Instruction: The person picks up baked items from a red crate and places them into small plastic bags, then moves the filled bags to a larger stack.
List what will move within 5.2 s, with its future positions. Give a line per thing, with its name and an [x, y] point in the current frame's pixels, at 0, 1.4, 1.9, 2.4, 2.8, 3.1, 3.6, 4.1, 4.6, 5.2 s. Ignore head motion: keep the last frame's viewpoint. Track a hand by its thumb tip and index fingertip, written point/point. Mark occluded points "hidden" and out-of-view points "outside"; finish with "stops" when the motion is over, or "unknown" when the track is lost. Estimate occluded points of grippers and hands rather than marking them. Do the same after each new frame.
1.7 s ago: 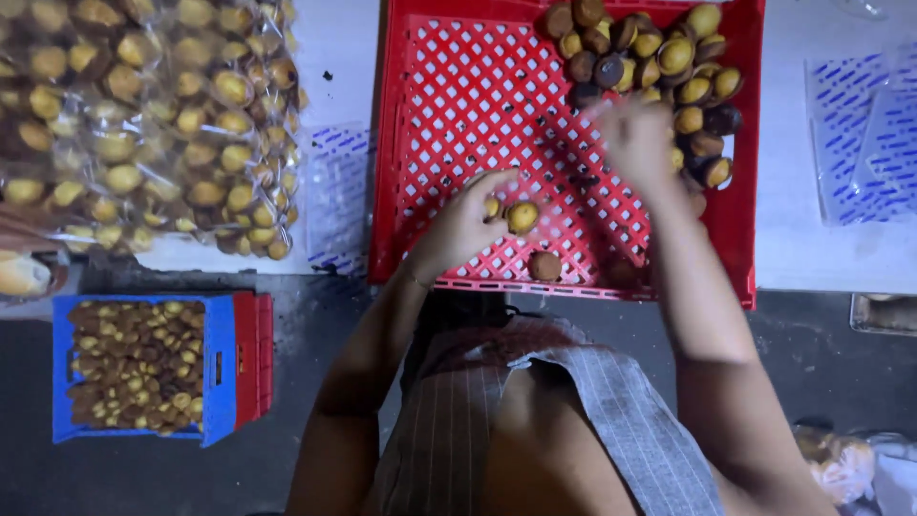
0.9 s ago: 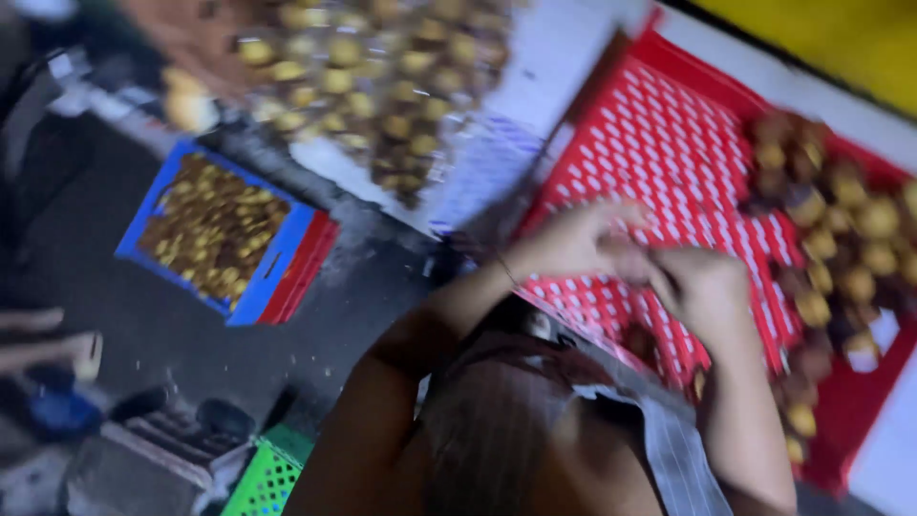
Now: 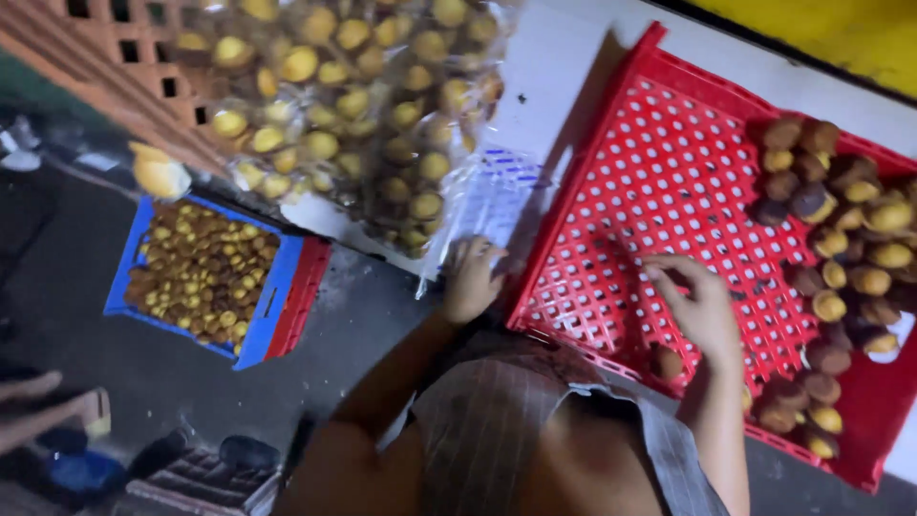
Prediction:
small clear plastic bag: [480, 215] [704, 358] [774, 438] [756, 436] [569, 281] [539, 286] [575, 319] [590, 332] [649, 318] [665, 327]
stack of small round cakes: hidden hidden hidden hidden hidden [642, 280] [695, 189] [698, 138] [714, 236] [650, 323]
left hand: [510, 268]/[507, 259] [719, 324]/[736, 328] [804, 402]/[803, 419] [787, 392]/[796, 408] [542, 266]/[561, 256] [496, 264]/[510, 264] [514, 290]/[541, 292] [539, 304]/[574, 304] [614, 298]/[642, 275] [622, 336]/[661, 297]

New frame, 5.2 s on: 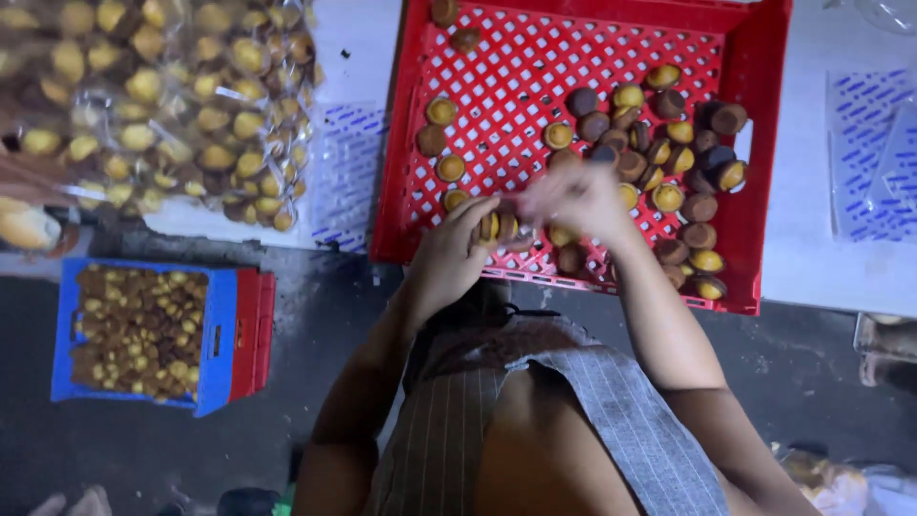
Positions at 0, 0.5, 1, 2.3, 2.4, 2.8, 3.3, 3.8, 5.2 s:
small clear plastic bag: [513, 226] [487, 223] [453, 200] hidden hidden hidden hidden hidden hidden
small clear plastic bag: hidden hidden hidden hidden hidden [409, 225] [433, 313] [429, 306] [479, 210]
stack of small round cakes: [497, 226] [473, 217] hidden hidden hidden hidden hidden hidden hidden
left hand: [477, 248]/[498, 199] [475, 232]/[488, 178] [448, 212]/[478, 159] [136, 115]/[81, 84] [330, 202]/[336, 197] [403, 201]/[397, 198] [395, 301]/[396, 332] [378, 312]/[399, 299] [473, 223]/[493, 174]
right hand: [527, 213]/[527, 199] [485, 247]/[494, 234] [453, 208]/[455, 198] [483, 183]/[480, 171] [500, 195]/[496, 182] [418, 245]/[410, 211] [466, 285]/[459, 294] [453, 181]/[455, 164] [508, 229]/[503, 221]

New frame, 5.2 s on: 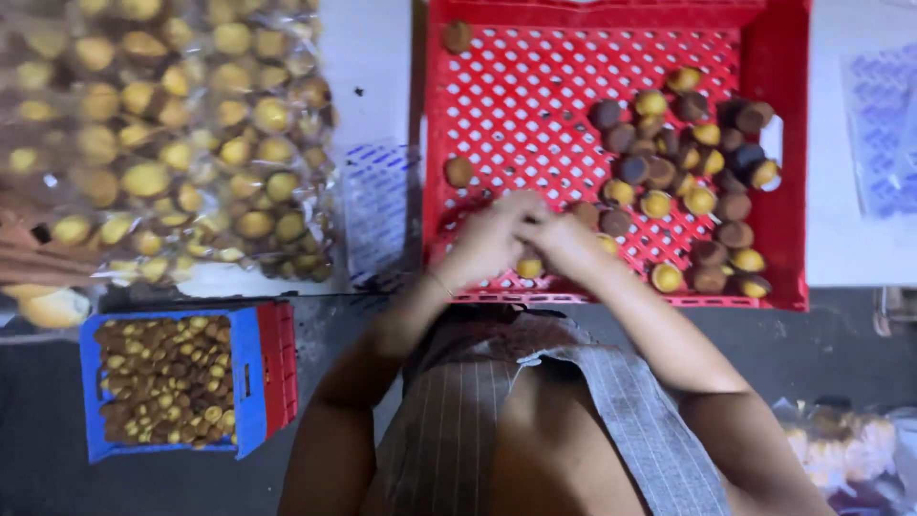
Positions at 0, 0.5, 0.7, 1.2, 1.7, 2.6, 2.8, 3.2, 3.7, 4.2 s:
small clear plastic bag: [524, 241] [546, 271] [544, 277] [542, 284] [505, 252] [293, 182] outside outside hidden hidden
stack of small round cakes: hidden hidden hidden [538, 291] [497, 271] hidden hidden hidden hidden hidden
small round yellow cake: hidden hidden hidden hidden [548, 203] [310, 182] outside hidden hidden hidden
left hand: [520, 254]/[534, 203] [537, 279]/[565, 238] [522, 288]/[549, 240] [525, 297]/[544, 242] [493, 287]/[500, 226] [264, 168]/[262, 173] outside outside [374, 172]/[377, 156] [396, 235]/[388, 234]
right hand: [539, 244]/[532, 236] [527, 265]/[527, 264] [546, 274]/[534, 268] [558, 285]/[544, 277] [561, 221]/[556, 205] [372, 195]/[364, 178] [498, 217]/[497, 209] [616, 338]/[616, 325] [596, 235]/[588, 219] [443, 273]/[426, 246]

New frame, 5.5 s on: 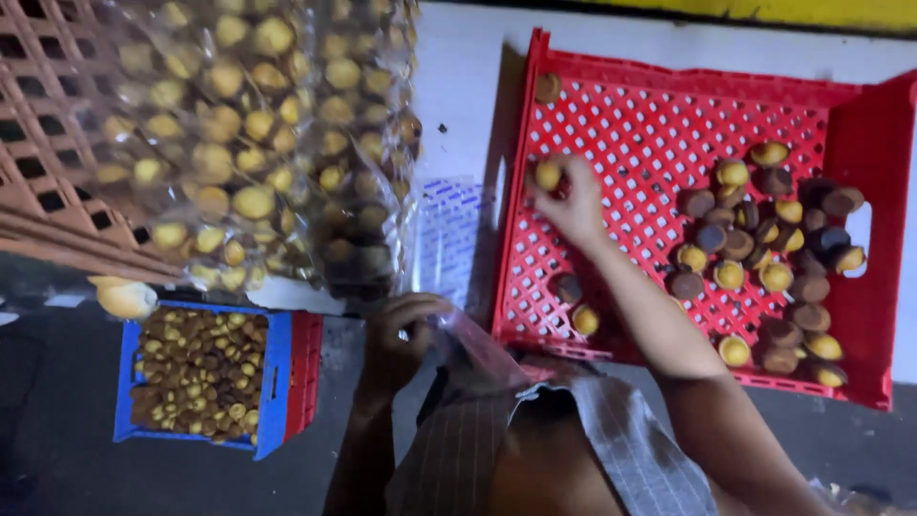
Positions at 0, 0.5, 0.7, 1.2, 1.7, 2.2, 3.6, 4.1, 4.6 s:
small clear plastic bag: [473, 348] [541, 334] [606, 359] [629, 312] [653, 307] [635, 303] [510, 135] hidden hidden
stack of small round cakes: [547, 175] [677, 146] [703, 211] [642, 291] [658, 315] [627, 312] [489, 146] hidden hidden
small round yellow cake: hidden hidden hidden hidden hidden [696, 254] [521, 128] hidden hidden
left hand: [427, 316]/[451, 305] [495, 317]/[521, 293] [563, 315]/[587, 289] [620, 287]/[638, 261] [625, 331]/[659, 278] [599, 314]/[627, 261] [493, 128]/[503, 126] unknown
right hand: [532, 184]/[551, 156] [642, 156]/[679, 128] [685, 228]/[704, 193] [640, 298]/[632, 272] [688, 265]/[687, 244] [679, 276]/[706, 235] [596, 209]/[584, 193] [678, 310]/[671, 303] [713, 319]/[703, 309]

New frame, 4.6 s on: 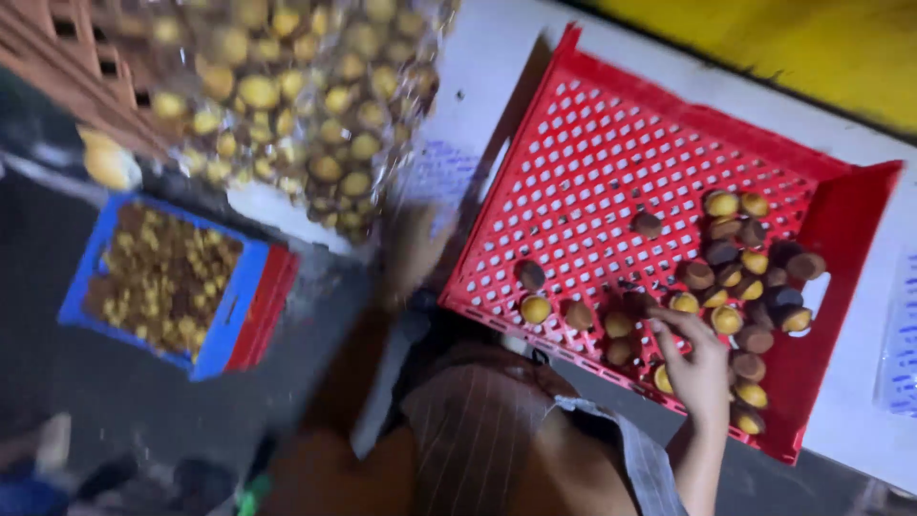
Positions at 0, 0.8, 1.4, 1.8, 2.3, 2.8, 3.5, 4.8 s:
small clear plastic bag: hidden [594, 342] [511, 309] [507, 301] [535, 307] [558, 273] [600, 256] [550, 173]
stack of small round cakes: hidden hidden [725, 209] [703, 188] [665, 197] [588, 249] [583, 255] [533, 163]
left hand: [457, 213]/[450, 213] [579, 356]/[582, 350] [470, 296]/[493, 284] [466, 278]/[496, 274] [499, 268]/[532, 267] [571, 260]/[589, 247] [573, 271]/[605, 235] [528, 168]/[567, 151]
right hand: [653, 321]/[647, 311] [610, 298]/[603, 298] [711, 220]/[738, 209] [685, 191]/[712, 175] [655, 199]/[664, 185] [580, 271]/[587, 238] [691, 213]/[701, 201] [562, 185]/[568, 174]

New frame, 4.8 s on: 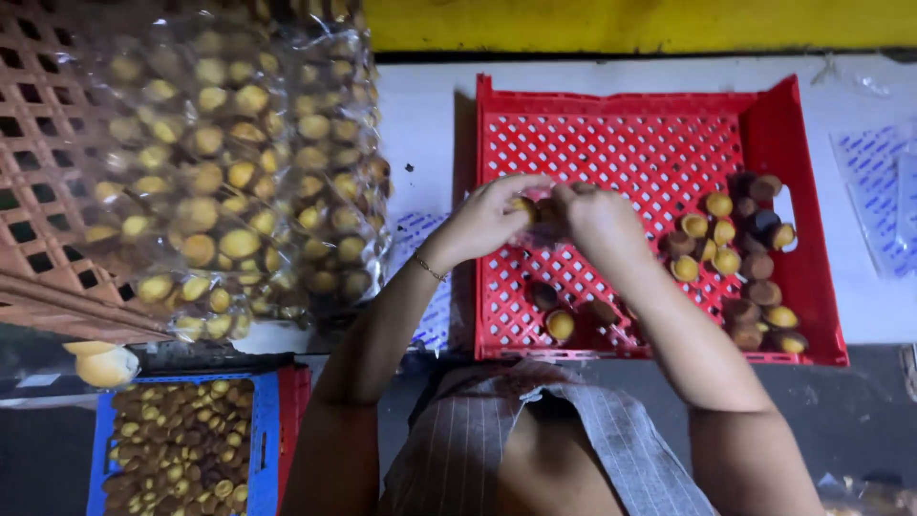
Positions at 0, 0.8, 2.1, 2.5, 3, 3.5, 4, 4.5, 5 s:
small clear plastic bag: [539, 212] outside hidden hidden hidden hidden hidden hidden hidden
small clear plastic bag: hidden hidden [598, 332] [583, 364] [527, 304] [535, 313] [575, 318] [618, 336] [583, 307]
stack of small round cakes: hidden hidden hidden hidden hidden [740, 229] [703, 218] [646, 231] [585, 271]
left hand: [519, 216]/[546, 189] [302, 2]/[296, 6] [585, 312]/[582, 304] [556, 340]/[552, 351] [484, 299]/[502, 292] [489, 301]/[523, 292] [530, 313]/[556, 298] [575, 331]/[588, 319] [568, 296]/[576, 268]
right hand: [553, 218]/[554, 207] [653, 260]/[646, 256] [604, 314]/[602, 306] [613, 310]/[614, 318] [619, 280]/[613, 265] [710, 240]/[737, 224] [685, 241]/[701, 217] [641, 252]/[645, 225] [598, 299]/[593, 259]

